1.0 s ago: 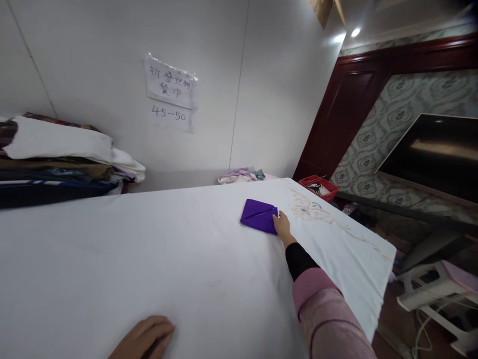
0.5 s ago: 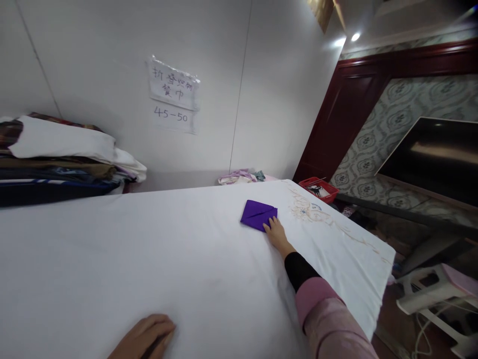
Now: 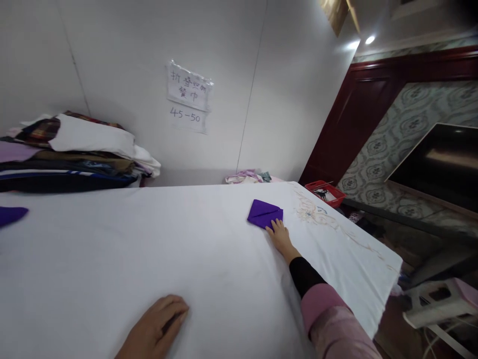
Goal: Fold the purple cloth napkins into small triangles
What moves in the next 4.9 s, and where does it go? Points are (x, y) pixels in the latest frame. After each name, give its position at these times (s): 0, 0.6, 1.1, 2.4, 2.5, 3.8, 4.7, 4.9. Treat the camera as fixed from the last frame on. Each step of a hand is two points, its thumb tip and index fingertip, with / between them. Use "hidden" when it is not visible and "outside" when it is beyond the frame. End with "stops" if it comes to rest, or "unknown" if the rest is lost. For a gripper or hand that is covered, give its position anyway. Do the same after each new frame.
purple cloth napkin: hidden outside outside (113, 310) (110, 315) outside (135, 356) (131, 353)
left hand: (186, 318)/(191, 311) outside outside outside (31, 353)/(34, 331) unknown

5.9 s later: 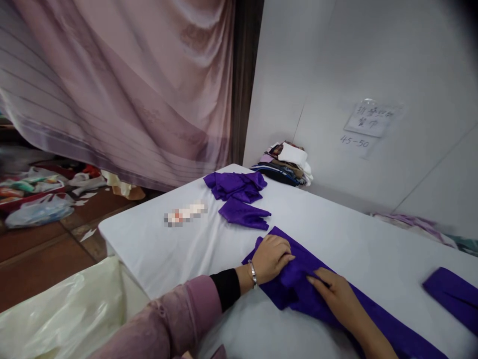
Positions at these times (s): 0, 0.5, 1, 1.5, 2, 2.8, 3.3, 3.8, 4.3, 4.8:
purple cloth napkin: (310, 279) (317, 264) (317, 264) (318, 243) (339, 188) (353, 199) (300, 276) (289, 273) (301, 268) (299, 272)
purple cloth napkin: (243, 214) (242, 213) (241, 205) (236, 197) (240, 202) stops
left hand: (296, 258)/(293, 256) (244, 220)/(246, 215) (238, 200)/(235, 192) (248, 212)/(250, 210) (278, 223)/(287, 231) (294, 175)/(285, 150) (246, 252)/(252, 244) (260, 265)/(257, 256) (255, 261)/(253, 264) (259, 271)/(260, 253)
right hand: (310, 278)/(315, 293) (352, 262)/(342, 260) (346, 241)/(335, 240) (374, 174)/(358, 177) (461, 139)/(402, 133) (456, 278)/outside outside (317, 272)/(315, 267) (390, 306)/(386, 296) outside/(383, 358)

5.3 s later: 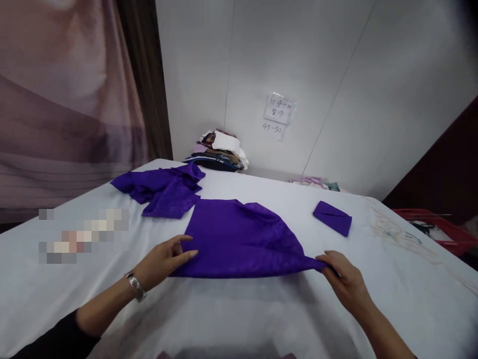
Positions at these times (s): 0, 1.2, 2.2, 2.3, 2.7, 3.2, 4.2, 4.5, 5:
purple cloth napkin: (240, 241) (267, 160) (248, 246) (247, 241) (248, 233) (249, 233) (250, 234) (247, 234) (237, 229)
left hand: (197, 255)/(195, 246) (182, 112)/(185, 115) (196, 223)/(184, 232) (202, 215)/(193, 224) (212, 205)/(208, 212) (213, 204)/(210, 208) (211, 208)/(206, 211) (207, 208)/(204, 212) (205, 207)/(202, 210)
right hand: (321, 267)/(315, 261) (367, 162)/(365, 162) (317, 248)/(317, 242) (310, 235)/(310, 229) (297, 221)/(296, 217) (293, 217)/(294, 213) (295, 222)/(294, 219) (286, 229)/(284, 224) (276, 236)/(274, 229)

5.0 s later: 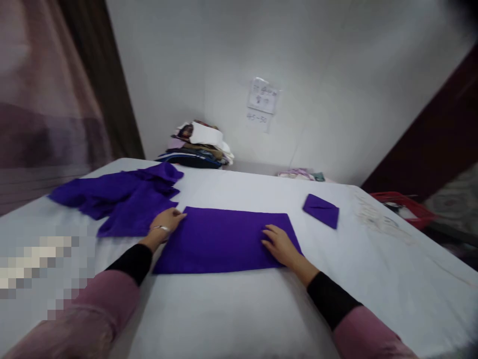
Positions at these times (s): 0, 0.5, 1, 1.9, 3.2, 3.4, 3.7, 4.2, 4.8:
purple cloth napkin: (230, 239) (243, 241) stops
left hand: (193, 213)/(190, 217) (224, 248)/(226, 235) (227, 258)/(225, 238) (187, 247)/(181, 231) (214, 218)/(208, 208) (214, 219)/(209, 208) (214, 219)/(209, 208) (224, 227)/(218, 213) (231, 241)/(226, 226)
right hand: (274, 242)/(271, 233) (231, 269)/(235, 243) (294, 269)/(297, 249) (287, 268)/(290, 249) (278, 222)/(287, 215) (228, 223)/(236, 211) (245, 224)/(250, 214) (279, 223)/(289, 216) (257, 241)/(266, 227)

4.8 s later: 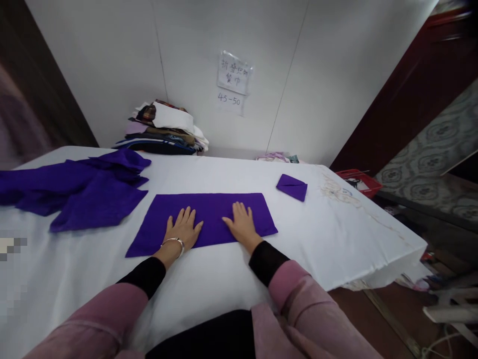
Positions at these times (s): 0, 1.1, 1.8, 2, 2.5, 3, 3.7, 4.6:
left hand: (200, 222)/(193, 210) (193, 225)/(190, 212) (167, 227)/(161, 213) (195, 215)/(193, 204) (195, 210)/(187, 200) (182, 202)/(172, 195) unknown
right hand: (224, 217)/(234, 204) (199, 224)/(205, 210) (247, 224)/(249, 213) (210, 217)/(215, 204) (244, 203)/(251, 196) (253, 203)/(260, 197) (250, 203)/(256, 196) (274, 232)/(277, 220)

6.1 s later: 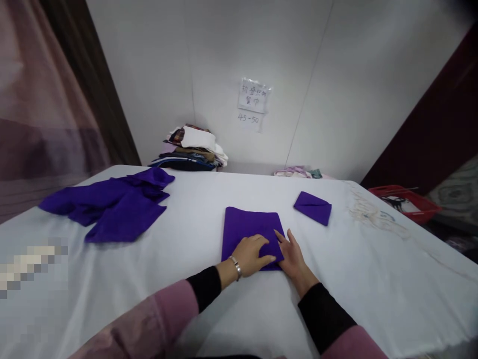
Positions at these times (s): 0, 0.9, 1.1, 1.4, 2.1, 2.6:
left hand: (274, 258)/(271, 244) (237, 269)/(243, 257) (236, 269)/(243, 257) (236, 268)/(243, 257) (238, 270)/(243, 257) (247, 301)/(251, 265)
right hand: (284, 229)/(273, 230) (283, 240)/(290, 226) (282, 230)/(287, 218) (281, 224)/(286, 212) (282, 227)/(280, 215) (237, 282)/(241, 251)

